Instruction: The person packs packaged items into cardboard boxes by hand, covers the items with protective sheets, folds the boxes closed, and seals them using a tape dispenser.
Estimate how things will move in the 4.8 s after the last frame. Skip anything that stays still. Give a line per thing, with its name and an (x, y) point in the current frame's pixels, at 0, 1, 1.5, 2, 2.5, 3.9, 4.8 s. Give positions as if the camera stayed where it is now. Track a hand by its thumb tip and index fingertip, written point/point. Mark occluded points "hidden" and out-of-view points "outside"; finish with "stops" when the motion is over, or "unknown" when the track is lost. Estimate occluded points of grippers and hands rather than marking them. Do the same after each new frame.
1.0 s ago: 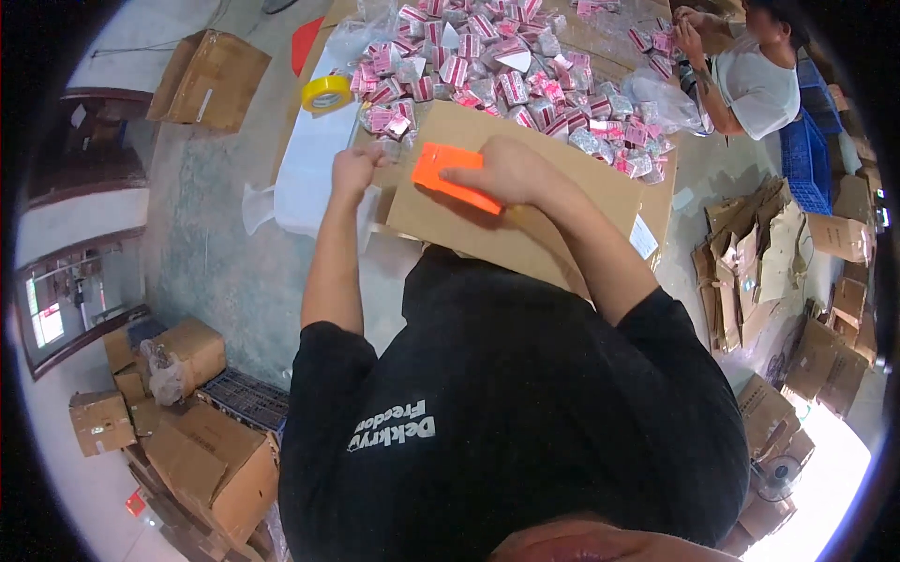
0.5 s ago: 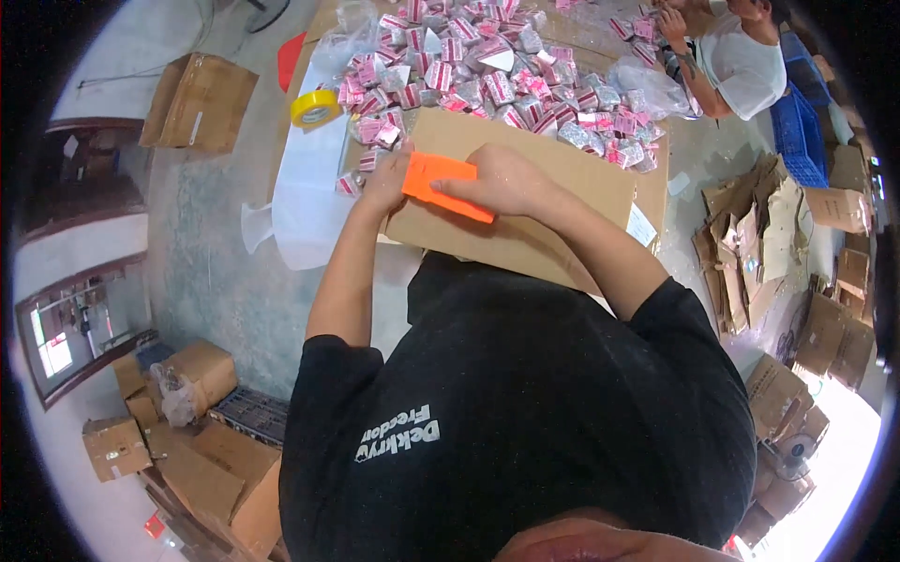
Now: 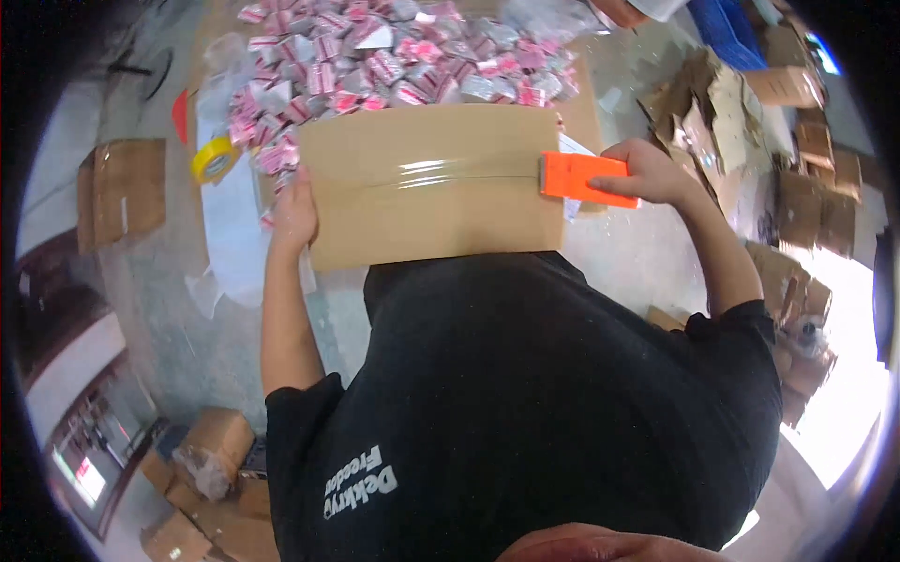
orange tape dispenser: (586, 178) (590, 178) (570, 151) (477, 261) (332, 316) (382, 285) (550, 228)
brown cardboard box with clear tape: (433, 183) (435, 185) (433, 180) (410, 182) (410, 182) (400, 196) (438, 171)
left hand: (307, 166)/(315, 171) (312, 171)/(316, 174) (465, 233)/(447, 154) (371, 207)/(397, 210) (334, 250)/(343, 265) (362, 266)/(336, 194) (307, 180)/(293, 152)
right hand: (596, 185)/(614, 184) (585, 181)/(607, 173) (565, 159)/(570, 160) (458, 295)/(476, 279) (317, 342)/(344, 325) (373, 289)/(404, 299) (569, 239)/(547, 237)

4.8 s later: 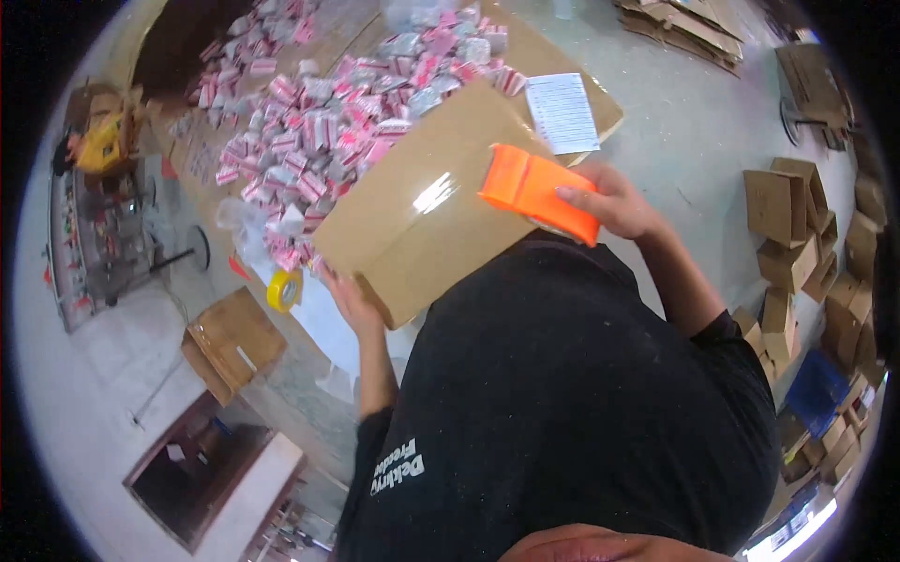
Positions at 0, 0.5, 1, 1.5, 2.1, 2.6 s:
orange tape dispenser: (539, 192) (558, 207) (565, 224) (605, 248) (595, 223) (567, 108)
brown cardboard box with clear tape: (433, 201) (421, 193) (521, 179) (521, 179) (521, 179) (517, 156)
left hand: (345, 276)/(323, 262) (316, 321)/(333, 299) (516, 178)/(532, 183) (425, 38)/(421, 43) (524, 98)/(503, 51) (568, 194)/(547, 176)
right hand: (558, 192)/(548, 199) (584, 211)/(561, 206) (576, 255)/(587, 228) (614, 257)/(610, 252) (582, 226)/(598, 234) (547, 125)/(564, 121)

